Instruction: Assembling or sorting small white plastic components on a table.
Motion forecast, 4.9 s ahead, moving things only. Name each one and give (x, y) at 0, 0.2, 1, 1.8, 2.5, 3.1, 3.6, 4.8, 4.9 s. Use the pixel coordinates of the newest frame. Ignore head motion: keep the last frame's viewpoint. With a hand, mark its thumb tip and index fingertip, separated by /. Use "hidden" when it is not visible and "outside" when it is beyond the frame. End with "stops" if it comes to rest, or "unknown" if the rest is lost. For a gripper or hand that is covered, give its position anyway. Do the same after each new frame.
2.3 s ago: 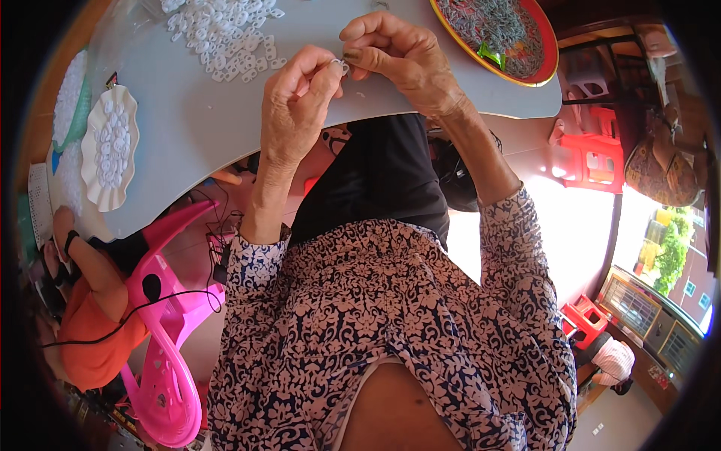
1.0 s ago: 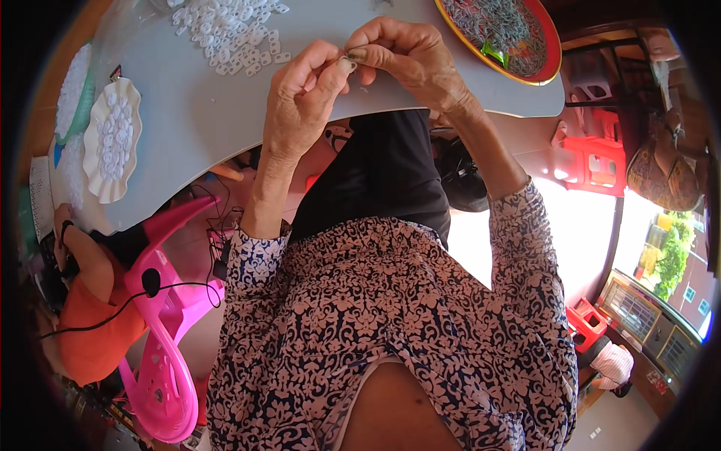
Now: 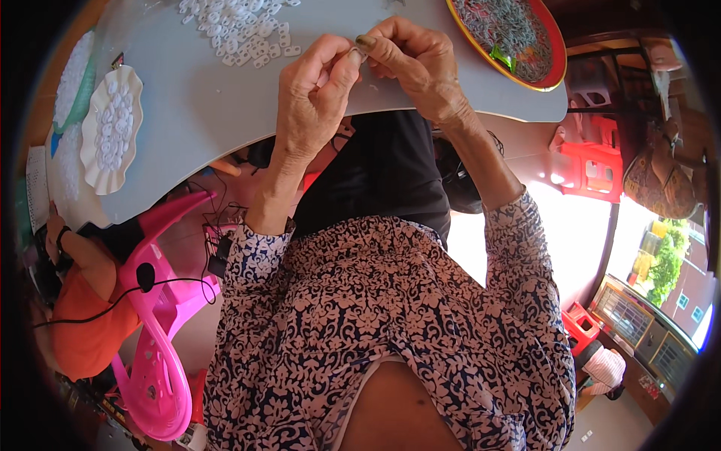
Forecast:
small white oval plastic cap: hidden hidden outside (357, 30) (366, 34) (367, 36) stops
left hand: (358, 53)/(357, 56) (360, 53)/(359, 55) outside (349, 19)/(358, 20) (357, 26)/(360, 29) (356, 26)/(355, 43) (360, 29)/(352, 47) (350, 30)/(354, 42) (353, 31)/(355, 44)
right hand: (365, 40)/(362, 51) (364, 40)/(359, 49) (366, 46)/(358, 44) (370, 46)/(374, 21) (372, 46)/(373, 24) (374, 52)/(375, 26) (374, 54)/(377, 27) (373, 55)/(378, 38) (371, 57)/(378, 37)

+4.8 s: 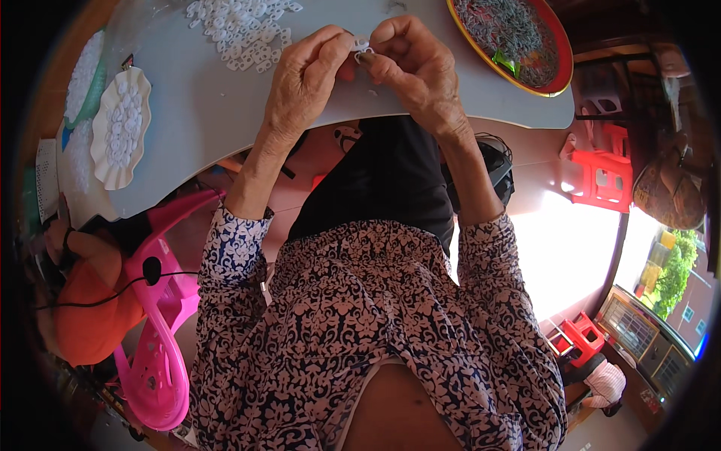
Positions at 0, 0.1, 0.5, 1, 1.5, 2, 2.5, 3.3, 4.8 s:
right hand: (370, 59)/(376, 42) (368, 61)/(375, 41) (370, 58)/(377, 36) (369, 62)/(375, 34) (363, 63)/(369, 36) (371, 55)/(375, 28) (370, 59)/(375, 38) (368, 59)/(373, 36) (356, 67)/(366, 49)

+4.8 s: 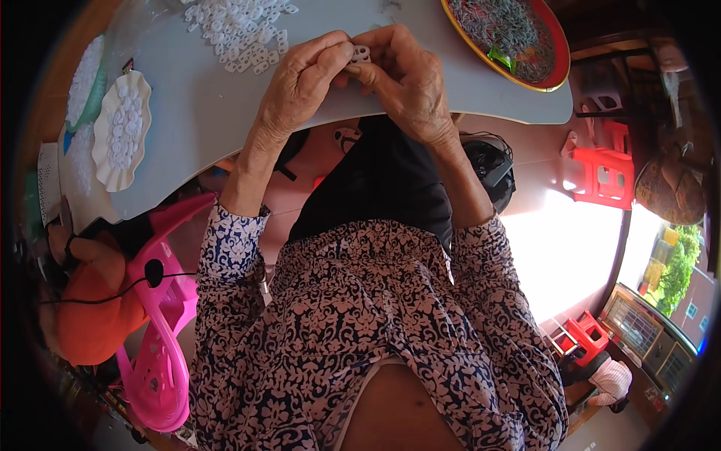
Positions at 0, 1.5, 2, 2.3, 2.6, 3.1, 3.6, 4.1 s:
small white plastic plate with holes: hidden hidden hidden (298, 15) (315, 9) (328, 35) (342, 49) (337, 53)
left hand: (348, 44)/(346, 59) (336, 51)/(346, 67) (322, 47)/(341, 69) (332, 44)/(346, 66) (318, 41)/(335, 57) (319, 30)/(328, 34) (337, 49)/(340, 54) (334, 54)/(337, 57)
right hand: (352, 66)/(361, 49) outside outside (312, 12)/(306, 7) (326, 9)/(318, 4) (337, 28)/(333, 28) outside/(365, 4) outside

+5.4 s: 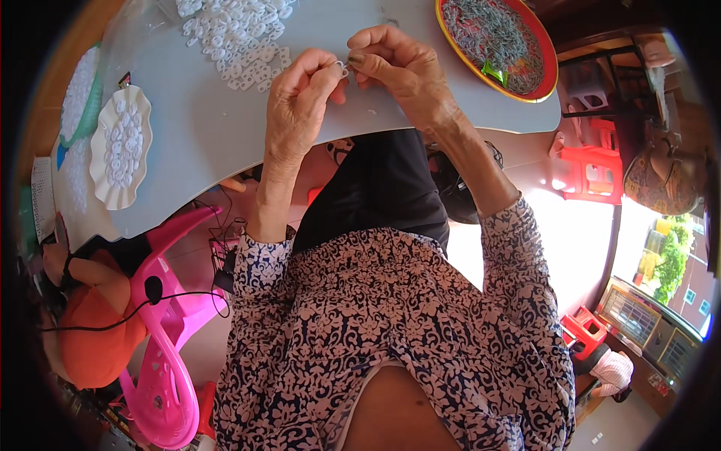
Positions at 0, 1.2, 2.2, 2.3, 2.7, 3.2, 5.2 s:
small white plastic plate with holes: (340, 69) (351, 72) (352, 60) (366, 56) (374, 52) (386, 47) (353, 68)
small white oval plastic cap: hidden hidden hidden hidden hidden (354, 35) (353, 57)
left hand: (338, 64)/(339, 73) (349, 73)/(347, 77) (346, 58)/(345, 60) (340, 26)/(338, 26) outside (352, 17)/(353, 7) (338, 51)/(334, 62)
right hand: (356, 58)/(352, 47) (361, 61)/(357, 53) (361, 58)/(359, 61) (370, 52)/(366, 55) (364, 61)/(359, 64) (400, 41)/(387, 42) (349, 76)/(352, 49)

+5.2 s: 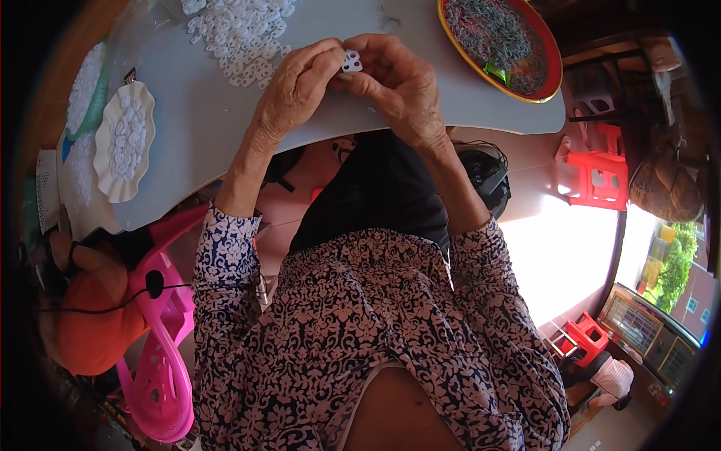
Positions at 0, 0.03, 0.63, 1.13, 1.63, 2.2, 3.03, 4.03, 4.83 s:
small white plastic plate with holes: (351, 67) (351, 67) (354, 70) (359, 73) (377, 43) (378, 44) hidden hidden hidden
small white oval plastic cap: (351, 56) (351, 57) (354, 64) (359, 70) (369, 55) (379, 42) hidden hidden hidden
left hand: (336, 50)/(333, 61) (336, 51)/(332, 63) (342, 64)/(345, 59) (347, 63)/(341, 77) (346, 61)/(344, 76) (322, 42)/(331, 57) (351, 67)/(349, 78) (338, 48)/(343, 63) (324, 40)/(332, 51)
right hand: (347, 75)/(350, 48) (347, 76)/(350, 49) (345, 81)/(356, 61) (347, 85)/(359, 71) (390, 29)/(379, 25) (388, 39)/(375, 29) outside (308, 2)/outside (319, 7)/(320, 13)

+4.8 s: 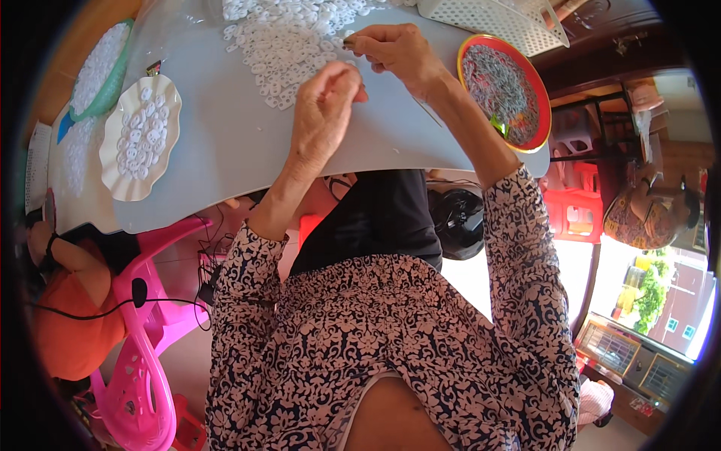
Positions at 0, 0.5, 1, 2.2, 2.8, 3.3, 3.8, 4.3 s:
small white plastic plate with holes: (346, 46) (364, 74) (373, 89) (359, 94) (370, 95) (366, 92) (364, 89) (366, 103)
tiny metal spring: hidden hidden hidden hidden hidden (403, 56) (390, 58) (376, 96)
left hand: (360, 77)/(363, 87) (363, 84)/(356, 80) (364, 82)/(368, 96) (348, 92)/(359, 87) (364, 93)/(368, 94) (358, 90)/(366, 89) (358, 87)/(363, 91) (360, 100)/(363, 103)
right hand: (352, 42)/(350, 47) (375, 79)/(365, 84) (383, 79)/(370, 82) (368, 99)/(369, 86) (407, 48)/(405, 40) (416, 51)/(412, 52) (402, 41)/(401, 46) (385, 96)/(379, 87)

